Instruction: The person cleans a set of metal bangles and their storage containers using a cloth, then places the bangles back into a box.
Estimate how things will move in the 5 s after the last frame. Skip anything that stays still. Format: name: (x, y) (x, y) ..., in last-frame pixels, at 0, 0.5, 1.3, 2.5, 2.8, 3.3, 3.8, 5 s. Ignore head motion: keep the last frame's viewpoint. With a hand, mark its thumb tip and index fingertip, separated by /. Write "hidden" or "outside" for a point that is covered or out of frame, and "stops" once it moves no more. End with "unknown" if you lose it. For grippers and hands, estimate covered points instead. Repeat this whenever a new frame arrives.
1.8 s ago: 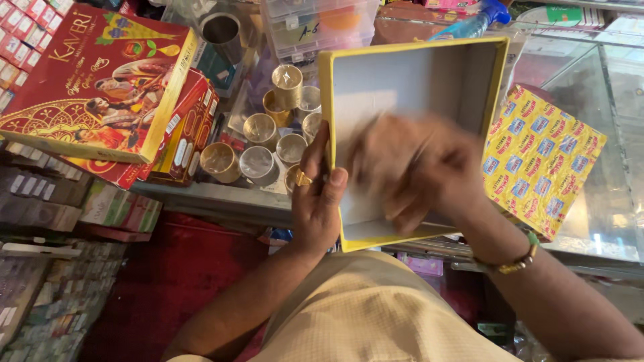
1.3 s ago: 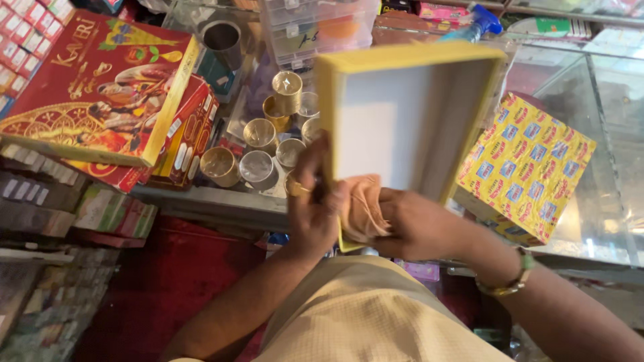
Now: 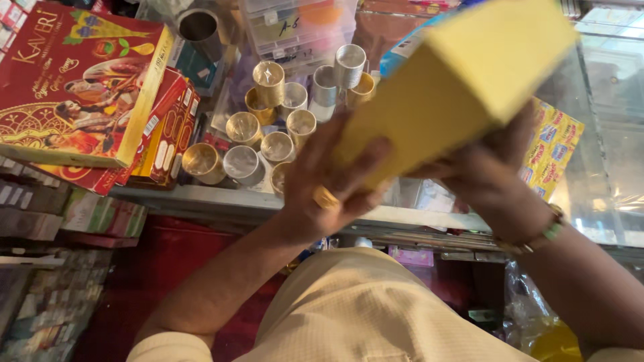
yellow cardboard box: (453, 90) (499, 133) (431, 79) (477, 106) (466, 110) (462, 112) (433, 138) (450, 102)
brown cloth: (473, 156) (451, 248) (423, 213) (409, 187) (511, 79) (436, 149) (444, 196) (457, 239)
left hand: (389, 181)/(384, 150) (414, 184)/(424, 155) (378, 139)/(354, 92) (393, 163)/(381, 113) (415, 167)/(404, 117) (382, 163)/(361, 113) (363, 156)/(348, 110) (385, 168)/(374, 121)
right hand: (408, 149)/(394, 141) (411, 195)/(424, 183) (475, 166)/(453, 165) (411, 213)/(409, 195) (436, 112)/(457, 71) (444, 162)/(438, 136) (449, 193)/(431, 178) (499, 230)/(475, 216)

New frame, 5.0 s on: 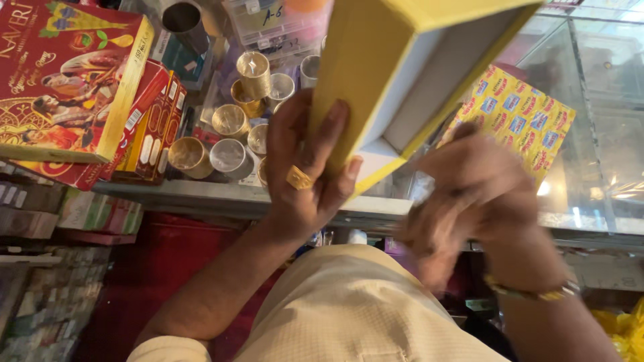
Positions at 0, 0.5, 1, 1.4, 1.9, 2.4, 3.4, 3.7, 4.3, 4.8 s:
yellow cardboard box: (413, 80) (454, 80) (420, 63) (444, 84) (392, 179) (396, 157) (387, 164) stops
brown cloth: (438, 226) (413, 224) (399, 165) (389, 251) (474, 183) (565, 141) (483, 130) stops
gold bangle stack: (264, 173) (264, 173) (264, 173) (264, 173) (264, 173) (264, 173) (265, 176) (278, 173) (359, 203) (370, 134)
pale gold bangle stack: (290, 115) (290, 115) (290, 115) (290, 115) (290, 115) (290, 115) (276, 117) (329, 110) (397, 206) (386, 201)
left hand: (361, 156)/(345, 106) (390, 164)/(386, 122) (370, 146)/(350, 91) (360, 155)/(342, 103) (342, 164)/(340, 135) (352, 148)/(348, 127) (286, 203)/(272, 187) (287, 197)/(264, 177) (353, 220)/(358, 185) (358, 141)/(363, 112)
right hand: (480, 214)/(454, 201) (393, 179)/(399, 167) (391, 186)/(391, 172) (398, 256)/(388, 258) (463, 184)/(483, 181) (595, 114)/(586, 114) (288, 135)/(283, 120) (345, 127)/(352, 75) (414, 224)/(408, 189) (401, 220)/(398, 185)

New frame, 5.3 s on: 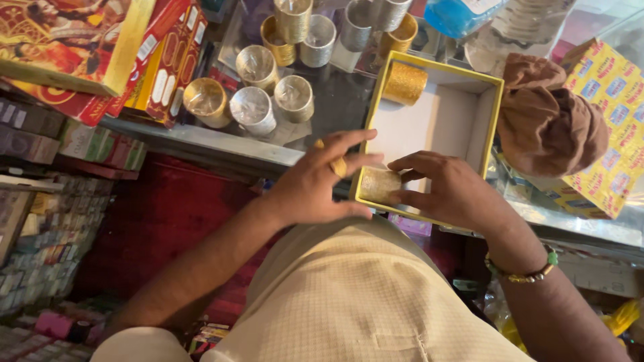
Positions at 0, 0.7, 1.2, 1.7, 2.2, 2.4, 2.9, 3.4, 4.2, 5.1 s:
gold bangle stack: (404, 83) (404, 83) (404, 83) (404, 83) (404, 83) (404, 83) (404, 83) (404, 83) (404, 85) (381, 153)
pale gold bangle stack: (380, 187) (374, 188) (376, 187) (380, 192) hidden hidden hidden (386, 191) (367, 188) (367, 188)
pale gold bangle stack: (294, 98) (293, 98) (432, 185) (412, 199) stops
silver bangle stack: (253, 110) (253, 110) (253, 110) (253, 110) (253, 110) (254, 113) (439, 145) (453, 205) (443, 205) (443, 205)
left hand: (369, 211)/(380, 160) (369, 210)/(371, 175) (367, 211)/(372, 179) (378, 223)/(405, 193) (383, 214)/(394, 182) (382, 214)/(386, 183) (378, 214)/(398, 189) (388, 220)/(410, 192) (372, 209)/(382, 169) (376, 190)/(383, 143)
right hand: (395, 201)/(397, 172) (290, 123)/(284, 73) (441, 195)/(443, 157) (417, 213)/(424, 183) (287, 155)/(274, 115) (262, 148)/(256, 118) (448, 170)/(444, 114) (460, 227)/(464, 184) (407, 112)/(425, 75) (389, 146)/(386, 114)

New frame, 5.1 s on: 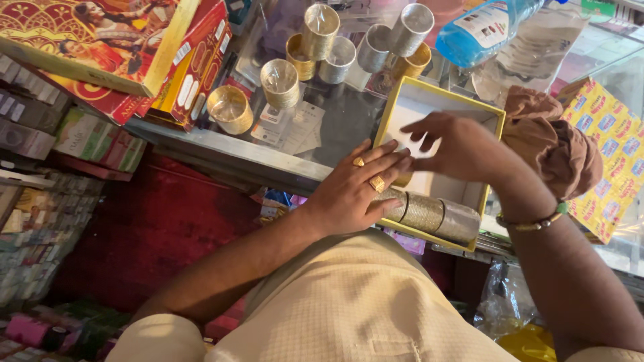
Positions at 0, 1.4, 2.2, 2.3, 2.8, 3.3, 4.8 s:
gold bangle stack: (401, 171) (430, 182) stops
gold bangle stack: (413, 61) (511, 74) (388, 170) (390, 173) (393, 165) stops
pale gold bangle stack: (320, 30) (320, 30) (320, 30) (320, 30) (307, 31) (354, 106) (351, 110)
gold bangle stack: (301, 57) (301, 57) (301, 57) (301, 57) (301, 57) (305, 50) (430, 159)
left hand: (397, 206)/(409, 162) (414, 172)/(416, 149) (381, 189)/(390, 157) (383, 189)/(387, 162) (337, 130)/(334, 109) (316, 66)/(304, 55) (406, 192)/(428, 137)
right hand: (410, 165)/(408, 134) (497, 86)/(526, 55) (386, 183)/(390, 156) (385, 184)/(391, 154) (316, 64)/(322, 7) (361, 118)/(363, 107) (433, 195)/(443, 142)

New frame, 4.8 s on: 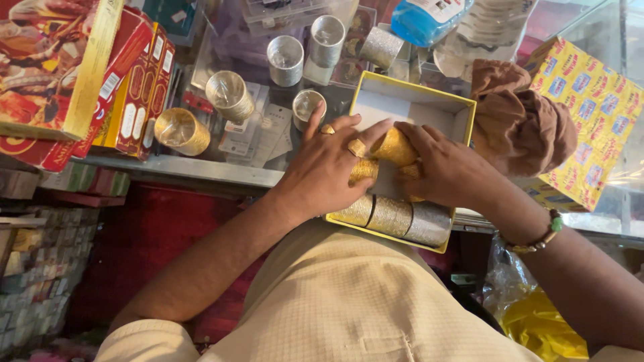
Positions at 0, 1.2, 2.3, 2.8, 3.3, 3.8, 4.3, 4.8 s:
gold bangle stack: (411, 179) (438, 157) (423, 179) (429, 172) (434, 164) stops
pale gold bangle stack: (309, 109) (309, 109) (309, 109) (309, 109) (306, 121) (364, 120) (359, 124) (361, 127)
gold bangle stack: (394, 147) (404, 176) (399, 172) (393, 163) stops
left hand: (373, 185)/(384, 126) (389, 198)/(396, 170) (383, 229)/(392, 159) (343, 206)/(339, 169) (283, 212)/(277, 193) (350, 189)/(343, 135) (374, 179)/(357, 117) (372, 186)/(366, 138)
right hand: (403, 182)/(405, 127) (430, 181)/(428, 122) (417, 242)/(415, 148) (350, 157)/(338, 99) (305, 128)/(303, 96) (369, 130)/(368, 102) (368, 102)/(362, 67) (249, 127)/(226, 85)

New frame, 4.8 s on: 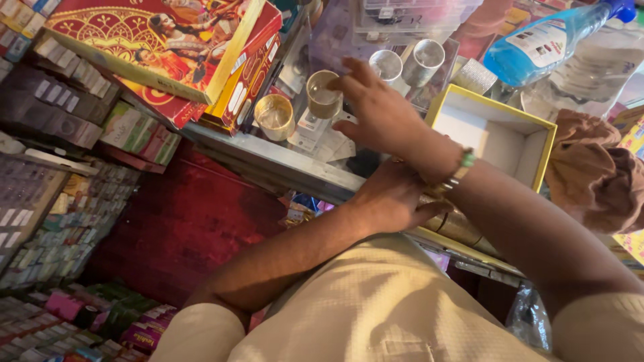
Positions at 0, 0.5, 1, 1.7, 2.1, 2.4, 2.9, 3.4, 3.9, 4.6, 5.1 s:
pale gold bangle stack: (324, 94) (502, 82) (480, 159) (483, 164) (481, 163) (480, 162) (482, 164) (481, 159) (481, 159) (525, 172) hidden
gold bangle stack: (275, 117) (275, 117) (275, 117) (275, 117) (275, 117) (275, 117) (275, 117) (275, 117) (450, 88) (599, 147) (493, 142)
left hand: (445, 212)/(451, 165) (449, 211)/(451, 168) (450, 213)/(452, 169) (467, 185)/(481, 141) (451, 156)/(479, 138) (443, 153)/(474, 141) (433, 158)/(457, 137) (426, 195)/(426, 146) (439, 181)/(441, 134) (509, 187)/(510, 147) (448, 165)/(449, 142)
right hand: (340, 127)/(334, 84) (508, 108)/(519, 49) (494, 175)/(493, 139) (483, 186)/(493, 139) (488, 180)/(497, 133) (483, 176)/(490, 134) (488, 170)/(503, 126) (310, 150)/(295, 85) (443, 125)/(459, 68) (592, 177)/(634, 139) (498, 166)/(514, 119)

